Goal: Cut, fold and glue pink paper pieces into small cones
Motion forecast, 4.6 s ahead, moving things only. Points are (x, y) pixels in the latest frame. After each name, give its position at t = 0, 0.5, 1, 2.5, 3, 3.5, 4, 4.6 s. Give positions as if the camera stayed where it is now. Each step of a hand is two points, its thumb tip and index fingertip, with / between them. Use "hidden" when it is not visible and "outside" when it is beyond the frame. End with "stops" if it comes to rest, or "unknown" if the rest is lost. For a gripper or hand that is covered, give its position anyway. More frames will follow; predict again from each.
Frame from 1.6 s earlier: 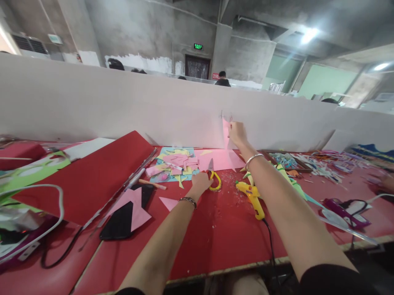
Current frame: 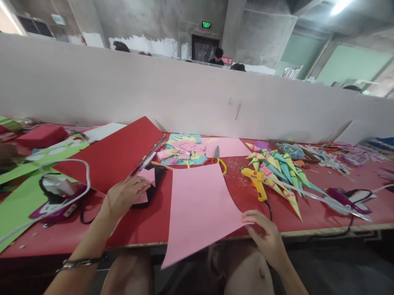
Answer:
pink paper sheet: (198, 210) (205, 226) (204, 213) (204, 197) (189, 164) (188, 178) (192, 180) (194, 182)
left hand: (147, 185)/(150, 184) outside/(191, 233) (170, 223)/(172, 203) (192, 220)/(204, 210) (170, 172)/(164, 150) (182, 167)/(179, 164) (188, 170)/(186, 173) (188, 169)/(187, 177)
right hand: (247, 224)/(241, 225) (249, 227)/(248, 235) (227, 190)/(226, 195) (205, 235)/(200, 217) (213, 179)/(209, 176) (206, 175)/(205, 166) (206, 177)/(216, 163) (214, 174)/(214, 166)

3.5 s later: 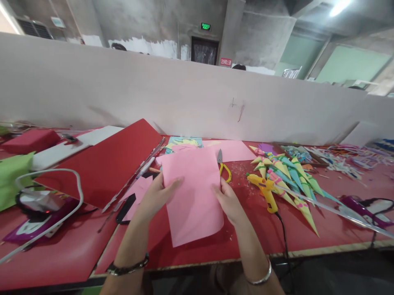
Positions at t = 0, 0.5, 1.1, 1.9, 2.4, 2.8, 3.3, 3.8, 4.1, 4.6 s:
pink paper sheet: (193, 195) (198, 198) (199, 202) (205, 208) (207, 208) (208, 213) stops
left hand: (184, 177)/(181, 172) (191, 180)/(189, 183) (191, 179)/(189, 187) (196, 184)/(188, 197) (200, 188)/(188, 200) (199, 189)/(189, 201) (203, 191)/(190, 203) (202, 193)/(195, 204) (201, 196)/(196, 203) (199, 191)/(191, 203)
right hand: (211, 185)/(209, 174) (211, 188)/(221, 170) (220, 184)/(219, 174) (222, 186)/(219, 183) (226, 182)/(222, 184) (227, 184)/(221, 182) (232, 181)/(227, 188) (233, 184)/(228, 191) (233, 186)/(228, 192) (232, 186)/(224, 188)

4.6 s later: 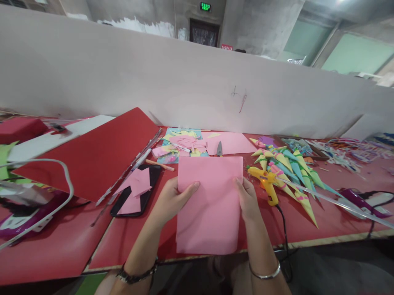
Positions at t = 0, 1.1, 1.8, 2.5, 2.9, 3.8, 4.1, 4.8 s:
pink paper sheet: (209, 205) (208, 207) (204, 216) (198, 225) (197, 234) (196, 228) (196, 222) (192, 215)
left hand: (198, 184)/(189, 196) (196, 181)/(184, 196) (196, 183)/(187, 196) (193, 188)/(172, 197) (191, 194)/(169, 202) (192, 195)/(176, 210) (190, 193)/(174, 210) (184, 187)/(166, 204)
right hand: (233, 178)/(224, 181) (230, 177)/(222, 177) (229, 174)/(225, 178) (231, 174)/(227, 183) (232, 177)/(230, 186) (226, 180)/(234, 196) (229, 179)/(228, 192) (220, 185)/(220, 196)

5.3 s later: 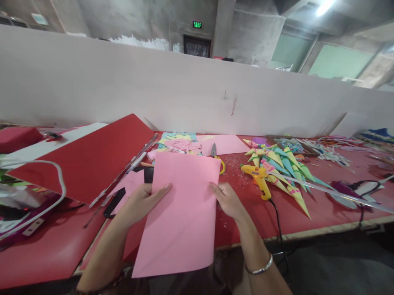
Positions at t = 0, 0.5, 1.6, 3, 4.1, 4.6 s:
pink paper sheet: (181, 213) (179, 217) (184, 201) (180, 181) (167, 170) (163, 165)
left hand: (174, 186)/(159, 206) (173, 190)/(171, 202) (178, 191)/(178, 198) (171, 190)/(164, 205) (158, 185)/(156, 193) (155, 183)/(155, 189)
right hand: (208, 183)/(216, 199) (206, 186)/(211, 201) (211, 183)/(221, 196) (206, 186)/(216, 201) (202, 190)/(209, 212) (203, 188)/(210, 207)

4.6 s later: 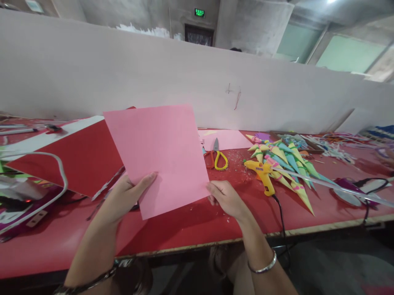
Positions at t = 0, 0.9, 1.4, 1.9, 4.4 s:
pink paper sheet: (164, 159) (167, 200) (157, 238) (192, 220) (171, 240)
left hand: (156, 177)/(156, 183) (196, 191)/(205, 179) (193, 190)/(186, 203) (159, 184)/(158, 194) (168, 200)/(168, 210)
right hand: (205, 183)/(212, 202) (210, 177)/(209, 185) (198, 192)/(202, 200) (225, 176)/(228, 186) (187, 209)/(190, 212)

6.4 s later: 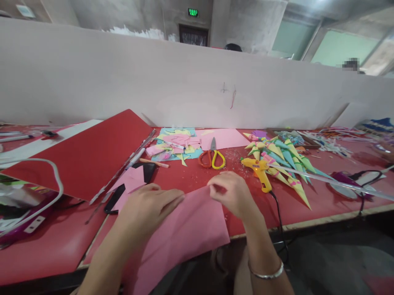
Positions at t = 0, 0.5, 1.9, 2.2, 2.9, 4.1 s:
pink paper sheet: (175, 235) (169, 232) (186, 182) (182, 175) (174, 191) (179, 187)
left hand: (176, 194)/(176, 206) (176, 194)/(176, 203) (115, 176)/(124, 183) unknown
right hand: (213, 186)/(209, 193) (201, 191)/(199, 199) (243, 166)/(241, 174) (234, 165)/(230, 170) (171, 238)/(182, 198) (172, 236)/(179, 192)

